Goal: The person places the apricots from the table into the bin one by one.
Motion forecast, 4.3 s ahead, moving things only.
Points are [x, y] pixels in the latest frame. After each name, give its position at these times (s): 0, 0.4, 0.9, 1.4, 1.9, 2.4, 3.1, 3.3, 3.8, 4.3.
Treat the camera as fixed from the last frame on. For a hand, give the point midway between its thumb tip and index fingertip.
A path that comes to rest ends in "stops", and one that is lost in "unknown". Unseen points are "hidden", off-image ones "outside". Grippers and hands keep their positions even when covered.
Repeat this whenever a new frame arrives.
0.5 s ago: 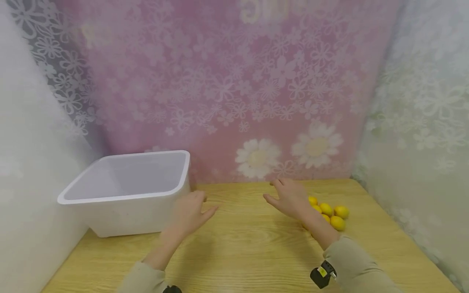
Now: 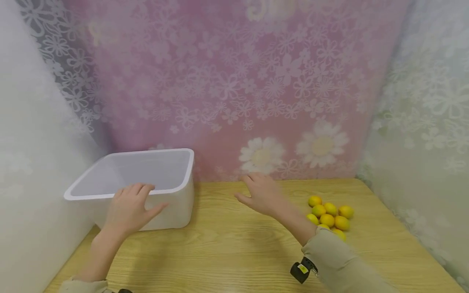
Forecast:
white plastic bin: [135, 189] [135, 189] [135, 189] [135, 190] [136, 190] [139, 191] [152, 192] [157, 192] [173, 192] [183, 191]
left hand: [165, 197] [118, 197] [88, 205] [87, 200] [83, 200] [86, 200] [99, 200] [106, 200] [122, 200] [133, 201]
right hand: [242, 187] [215, 187] [193, 190] [186, 193] [186, 192] [187, 191] [201, 193] [207, 193] [223, 195] [234, 196]

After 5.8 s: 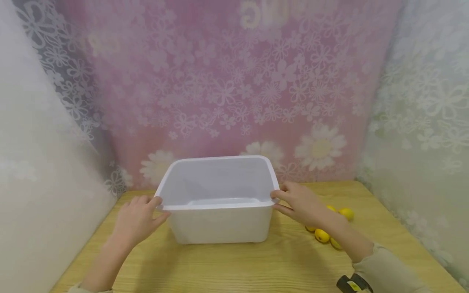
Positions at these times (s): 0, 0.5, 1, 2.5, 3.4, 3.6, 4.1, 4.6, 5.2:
white plastic bin: [219, 199] [232, 200] [240, 205] [251, 214] stops
left hand: [170, 209] [182, 212] [189, 218] [197, 230] [199, 226] [203, 228] [205, 234] [203, 236] [203, 239]
right hand: [278, 204] [292, 206] [303, 215] [321, 227] [324, 222] [330, 218] [337, 218] [344, 226] [342, 241]

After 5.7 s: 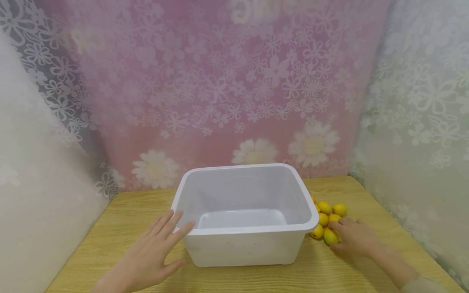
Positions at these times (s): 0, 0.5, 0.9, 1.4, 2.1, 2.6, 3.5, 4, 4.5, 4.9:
yellow-green apricot: [331, 237] [335, 234] [341, 224] [344, 207] [334, 177] [308, 171] [276, 197] [280, 224] stops
right hand: [334, 239] [337, 234] [344, 225] [347, 208] [337, 179] [311, 174] [285, 172] [309, 174] [331, 202] [340, 218]

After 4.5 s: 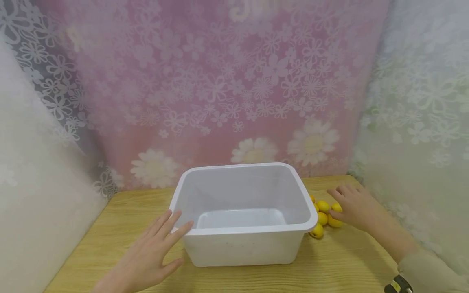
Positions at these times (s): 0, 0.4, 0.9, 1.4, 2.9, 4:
orange-green apricot: [335, 221] [335, 221] [334, 221] [333, 220] [329, 173] [291, 164]
right hand: [331, 202] [340, 218] [338, 222] [337, 220] [329, 173] [295, 165]

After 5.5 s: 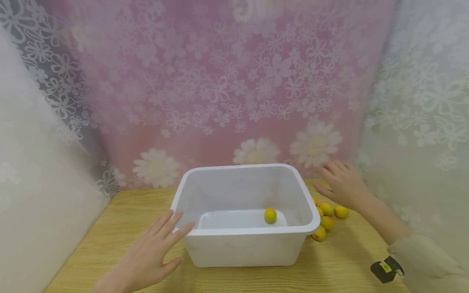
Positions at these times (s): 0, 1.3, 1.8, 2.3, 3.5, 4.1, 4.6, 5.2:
orange-yellow apricot: [327, 223] [327, 223] [324, 222] [326, 222] [335, 200] [330, 186] [321, 176] [301, 168]
right hand: [319, 177] [332, 221] [330, 223] [331, 223] [338, 203] [335, 189] [326, 177] [305, 169]

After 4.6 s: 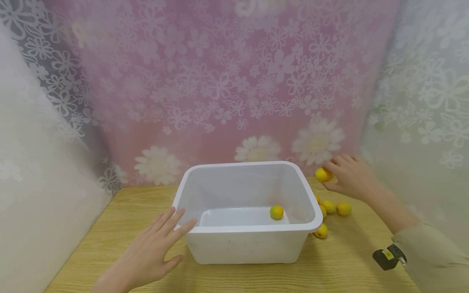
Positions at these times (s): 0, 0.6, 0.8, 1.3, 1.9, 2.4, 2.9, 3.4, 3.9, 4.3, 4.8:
orange-yellow apricot: [324, 174] [304, 166] [298, 166] [289, 170] [281, 223] stops
right hand: [328, 175] [307, 167] [302, 166] [293, 171] [302, 170] [324, 179] [341, 193] [346, 201] [347, 206] [347, 209] [348, 212]

